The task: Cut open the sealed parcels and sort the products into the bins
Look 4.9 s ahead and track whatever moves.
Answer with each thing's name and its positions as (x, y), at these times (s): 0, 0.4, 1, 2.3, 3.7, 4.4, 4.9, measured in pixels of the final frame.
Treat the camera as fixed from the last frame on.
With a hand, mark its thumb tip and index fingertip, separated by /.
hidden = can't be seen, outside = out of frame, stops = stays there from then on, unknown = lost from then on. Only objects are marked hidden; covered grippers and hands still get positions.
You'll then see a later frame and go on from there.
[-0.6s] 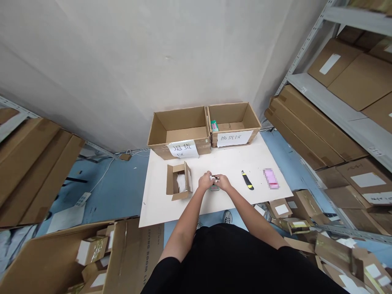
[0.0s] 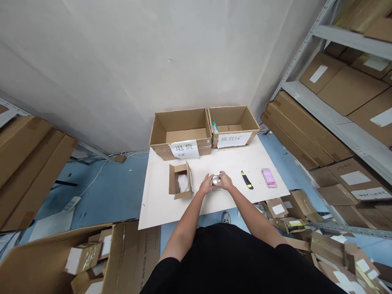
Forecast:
green and pink product carton: (216, 183) (215, 183) (211, 171) (211, 171) (209, 172) (213, 180) (215, 180)
light green tumbler with silver lid: (216, 180) (221, 163) (214, 149) (214, 144) (220, 167) (215, 162) (215, 177)
left hand: (219, 189)/(214, 176) (218, 188)/(211, 167) (218, 150)/(204, 126) (219, 141)/(213, 130) (209, 172)/(207, 162) (210, 179)/(212, 179) (214, 183)/(215, 181)
right hand: (216, 185)/(217, 180) (221, 156)/(229, 151) (214, 165)/(220, 140) (212, 159)/(225, 139) (223, 158)/(222, 155) (221, 156)/(222, 152) (213, 178)/(213, 176)

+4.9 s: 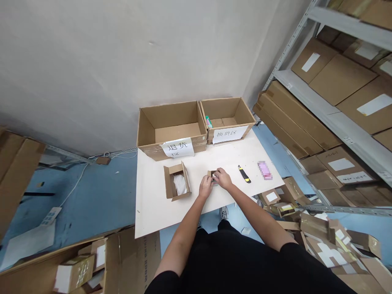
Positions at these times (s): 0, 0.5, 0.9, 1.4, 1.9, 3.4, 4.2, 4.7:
green and pink product carton: (214, 178) (215, 176) (219, 138) (211, 124) stops
light green tumbler with silver lid: (214, 176) (215, 173) (222, 133) hidden hidden hidden hidden hidden
left hand: (213, 183)/(215, 180) (217, 180)/(212, 174) (223, 141)/(215, 134) (204, 123)/(199, 115) (180, 198)/(178, 189) (237, 201)/(239, 187) outside outside
right hand: (212, 178)/(212, 175) (215, 179)/(219, 177) (223, 140)/(224, 138) (220, 119)/(220, 112) (179, 193)/(173, 186) (248, 207)/(247, 193) outside outside

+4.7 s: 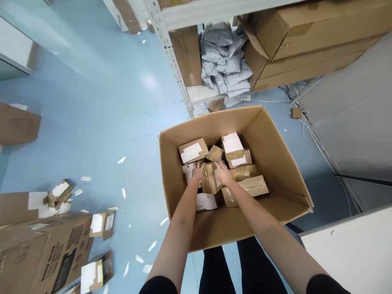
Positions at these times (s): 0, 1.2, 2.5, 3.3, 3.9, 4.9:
small taped cardboard parcel: (210, 177) outside outside outside outside outside
left hand: (206, 177)/(204, 163) outside outside unknown
right hand: (215, 175)/(214, 162) outside outside outside outside outside

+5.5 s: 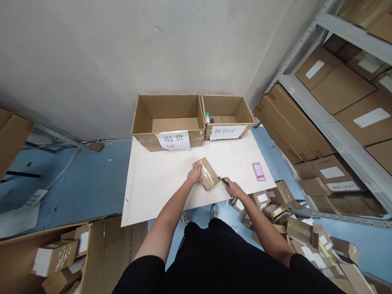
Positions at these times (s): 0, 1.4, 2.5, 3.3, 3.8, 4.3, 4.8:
small taped cardboard parcel: (207, 173) (202, 175) (203, 173) (202, 175) (206, 174) (202, 177) (181, 174)
black and yellow utility knife: (224, 182) (224, 184) (220, 165) (223, 180) (219, 180) (214, 170) (195, 175)
left hand: (204, 181)/(203, 165) (206, 183)/(206, 173) (206, 182)/(206, 171) (208, 182)/(202, 172) (200, 173)/(198, 167) (203, 186)/(200, 178) (180, 187)/(178, 180)
right hand: (225, 187)/(222, 180) (221, 181)/(221, 182) (212, 171)/(219, 166) (220, 176)/(222, 180) (215, 178)/(219, 180) (213, 164)/(212, 169) (194, 168)/(193, 172)

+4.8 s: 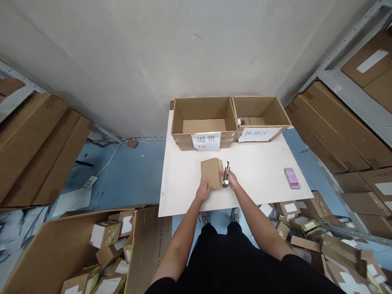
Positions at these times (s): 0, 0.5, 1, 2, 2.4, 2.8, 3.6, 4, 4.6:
small taped cardboard parcel: (212, 173) (203, 177) (203, 177) (222, 175) (228, 175) stops
black and yellow utility knife: (226, 175) (205, 169) (203, 169) (248, 183) (244, 174) (247, 180) (250, 188) (238, 165) (245, 162)
left hand: (210, 185)/(207, 178) (200, 184)/(198, 169) (201, 187)/(200, 170) (227, 184)/(216, 174) (228, 181)/(224, 174) (229, 182)/(225, 172) (228, 176)/(225, 171) (221, 182)/(220, 177) (234, 184)/(229, 171)
right hand: (225, 168)/(223, 172) (202, 169)/(203, 167) (199, 170)/(201, 163) (243, 185)/(244, 178) (239, 172)/(242, 168) (244, 174)/(245, 177) (246, 180)/(247, 183) (232, 163)/(235, 164) (241, 161)/(244, 162)

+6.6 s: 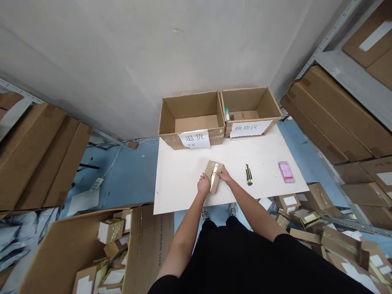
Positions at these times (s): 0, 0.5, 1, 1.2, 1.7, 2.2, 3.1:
left hand: (210, 178)/(205, 174) (200, 179)/(202, 171) (206, 183)/(204, 181) (208, 182)/(205, 181) (207, 180)/(203, 178) (204, 199)/(204, 183) (205, 202)/(202, 189)

